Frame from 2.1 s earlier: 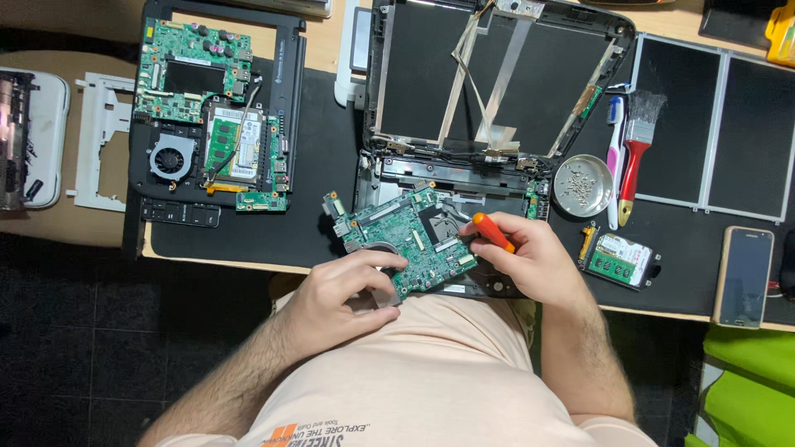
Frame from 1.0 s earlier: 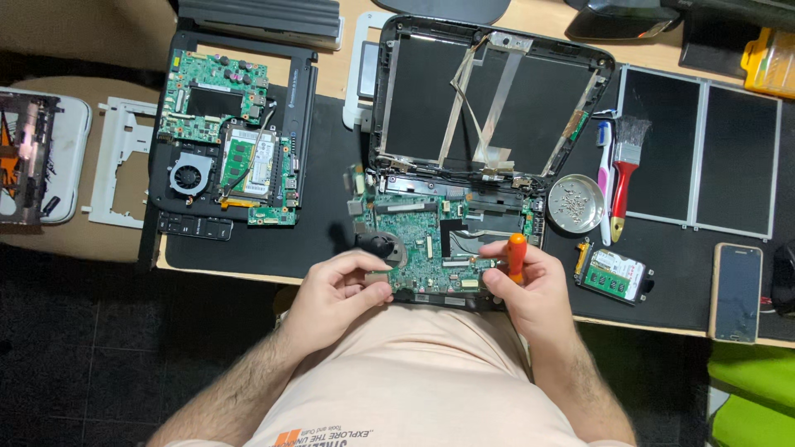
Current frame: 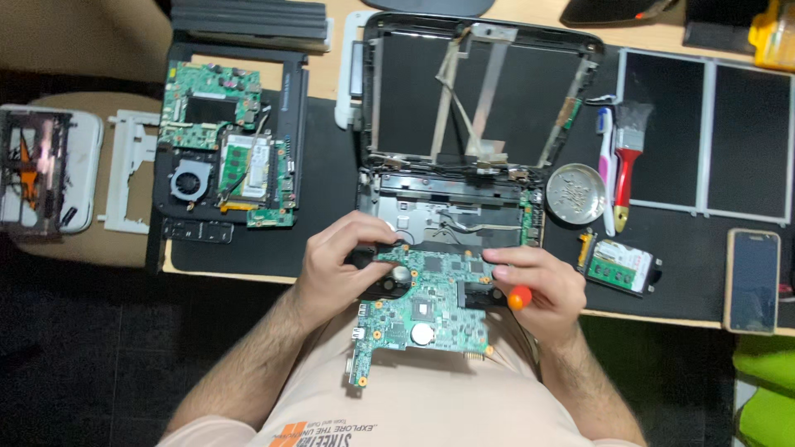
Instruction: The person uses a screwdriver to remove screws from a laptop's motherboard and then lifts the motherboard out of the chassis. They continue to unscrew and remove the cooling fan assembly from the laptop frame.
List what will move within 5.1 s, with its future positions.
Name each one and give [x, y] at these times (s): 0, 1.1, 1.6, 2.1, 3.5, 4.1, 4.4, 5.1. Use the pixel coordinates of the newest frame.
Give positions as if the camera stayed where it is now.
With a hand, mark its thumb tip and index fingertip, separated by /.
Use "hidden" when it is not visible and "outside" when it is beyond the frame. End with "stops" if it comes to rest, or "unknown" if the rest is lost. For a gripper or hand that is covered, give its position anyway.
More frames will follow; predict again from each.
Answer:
green motherboard with curved fan cutout: [425, 304] [418, 290] [456, 239] [612, 248] [725, 263] [698, 238] [694, 228] [698, 226]
orange-handled screwdriver: [518, 298] [518, 297] [547, 284] [681, 309] [778, 215] [747, 193] [728, 184] outside
hard drive with green RAM stick on top: [620, 267] [620, 267] [620, 267] [620, 267] [599, 264] [608, 261] [611, 257] [607, 254]
left hand: [402, 253]/[398, 237] [398, 258]/[403, 259] [435, 276]/[433, 261] [550, 300]/[568, 244] [616, 260]/[613, 261] [610, 263]/[618, 256] [615, 256]/[623, 252] [608, 260]/[621, 248]
right hand: [487, 276]/[490, 277] [476, 272]/[476, 261] [508, 276]/[516, 268] [641, 292]/[660, 303] [753, 225]/[773, 239] [724, 201]/[742, 211] [721, 191]/[722, 183] [775, 260]/[791, 283]

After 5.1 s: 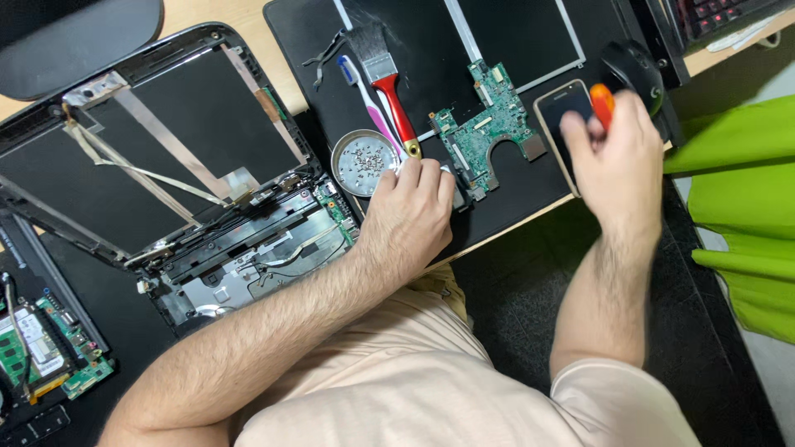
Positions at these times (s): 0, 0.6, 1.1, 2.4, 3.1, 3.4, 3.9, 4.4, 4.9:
orange-handled screwdriver: [602, 106] [615, 158] [480, 210] [493, 216] [492, 218] [480, 242] [412, 245] [403, 243] [407, 250]
hard drive with green RAM stick on top: [450, 190] [439, 186] [441, 188] [441, 190] [438, 186] [433, 195] stops
left hand: [436, 208]/[434, 194] [425, 207]/[426, 189] [427, 211]/[425, 178] [423, 217]/[425, 186] [422, 213]/[422, 188] [407, 306]/[405, 281] [195, 355]/[197, 379] [164, 344]/[162, 336] [171, 345]/[170, 335]
right hand: [575, 117]/[599, 130] [569, 171]/[620, 134] [455, 210]/[477, 212] [464, 215]/[485, 215] [459, 220]/[486, 217] [443, 248]/[470, 248] [391, 250]/[415, 257] [374, 241]/[392, 257] [375, 241]/[396, 261]

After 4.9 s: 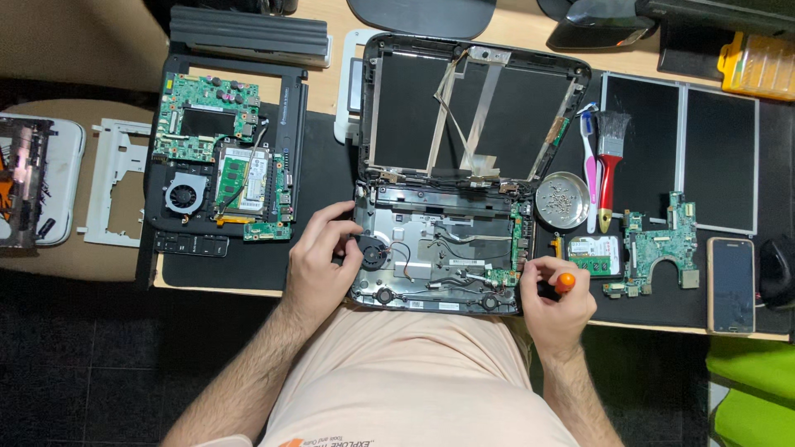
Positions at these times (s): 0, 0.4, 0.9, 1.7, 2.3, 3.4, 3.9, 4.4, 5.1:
orange-handled screwdriver: [564, 283] [564, 284] [569, 285] [462, 225] [450, 207] [433, 229] [439, 225] [449, 223] [446, 228]
left hand: [347, 239]/[358, 231] [347, 238]/[358, 232] [351, 237]/[366, 230] [403, 282]/[399, 239] [428, 299]/[419, 248] stops
right hand: [535, 261]/[550, 286] [535, 261]/[552, 286] [535, 260]/[554, 286] [441, 238]/[442, 227] [435, 211]/[446, 195] [433, 232]/[428, 224] [442, 226]/[428, 203] [437, 240]/[436, 217] [436, 241]/[432, 215]

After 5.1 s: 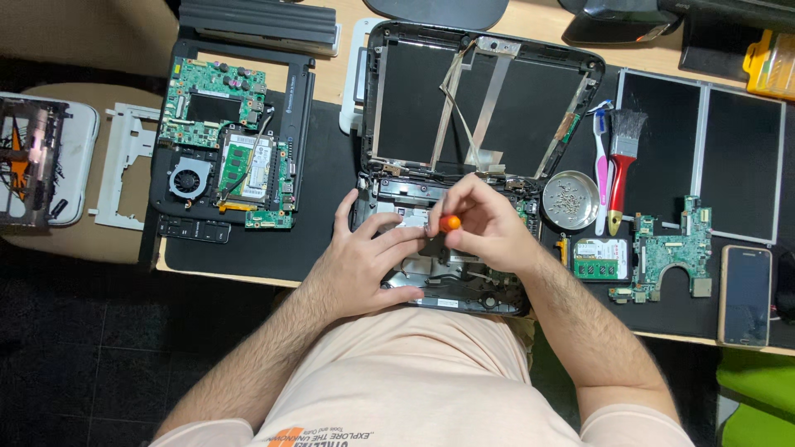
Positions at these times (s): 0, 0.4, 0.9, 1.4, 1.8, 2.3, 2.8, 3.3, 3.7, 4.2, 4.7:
orange-handled screwdriver: [448, 223] [447, 216] [444, 206] [528, 204] [618, 217] [631, 218] [443, 237] [384, 202] [389, 199] [384, 206] [384, 210]
left hand: [428, 295]/[420, 248] [428, 294]/[420, 247] [428, 293]/[419, 246] [427, 297]/[421, 239] [385, 268]/[342, 203] [380, 263]/[362, 220] [372, 257]/[349, 202] [374, 255]/[356, 207] [378, 255]/[354, 212] [378, 254]/[357, 227] [377, 253]/[359, 227]
right hand: [438, 236]/[435, 210] [439, 226]/[435, 207] [449, 208]/[435, 195] [537, 207]/[532, 185] [591, 203]/[596, 203] [600, 203]/[615, 208] [429, 246]/[438, 219] [375, 217]/[371, 180] [380, 209]/[376, 181] [376, 216]/[371, 187] [377, 220]/[373, 195]

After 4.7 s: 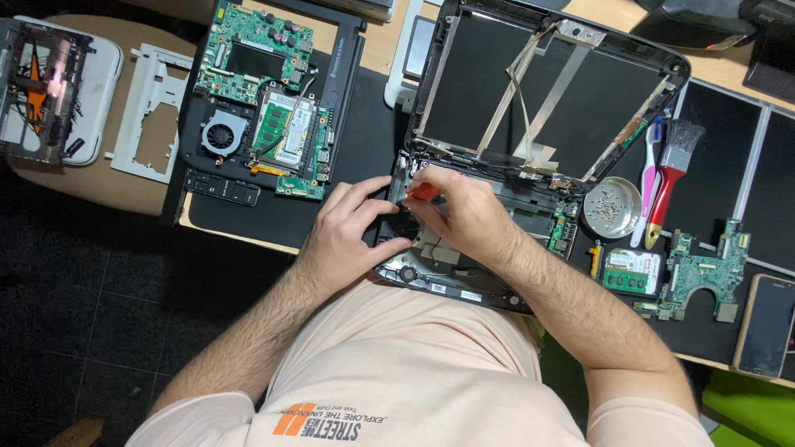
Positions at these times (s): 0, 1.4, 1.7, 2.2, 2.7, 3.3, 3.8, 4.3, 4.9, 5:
orange-handled screwdriver: [424, 192] [410, 206] [420, 199] [428, 193] [431, 200] [433, 205] [426, 198] [430, 206] [433, 203] [431, 196]
right hand: [413, 202]/[416, 175] [411, 209]/[390, 191] [426, 200]/[405, 183] [429, 204]/[414, 178] [423, 206]/[413, 202] [420, 223]/[420, 199] [431, 196]/[409, 198] [422, 213]/[421, 198] [422, 221]/[415, 187] [428, 204]/[414, 196]

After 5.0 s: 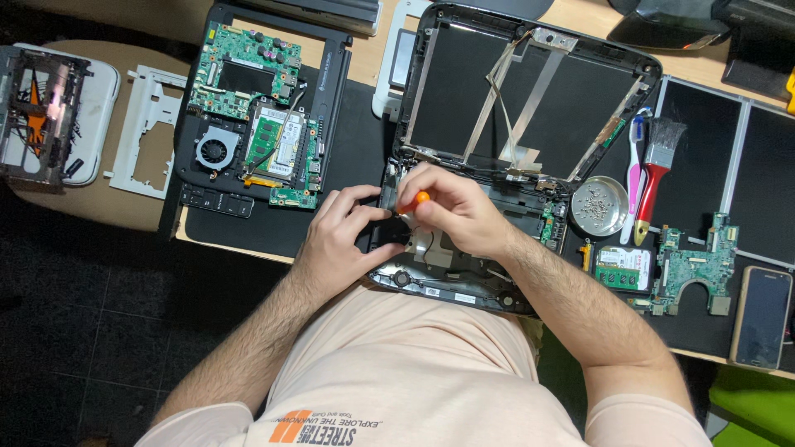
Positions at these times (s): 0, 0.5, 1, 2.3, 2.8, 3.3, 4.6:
orange-handled screwdriver: [419, 200] [417, 199] [416, 198] [415, 196] [420, 186] [429, 194] [548, 225]
left hand: [401, 240]/[388, 213] [401, 240]/[387, 213] [402, 240]/[386, 214] [400, 240]/[386, 214] [402, 241]/[385, 214] [400, 241]/[386, 216] [382, 250]/[388, 205]
right hand: [415, 208]/[402, 201] [418, 207]/[393, 185] [411, 210]/[398, 203] [421, 195]/[399, 195] [429, 181]/[410, 172] [434, 193]/[417, 185] [511, 226]/[534, 211]

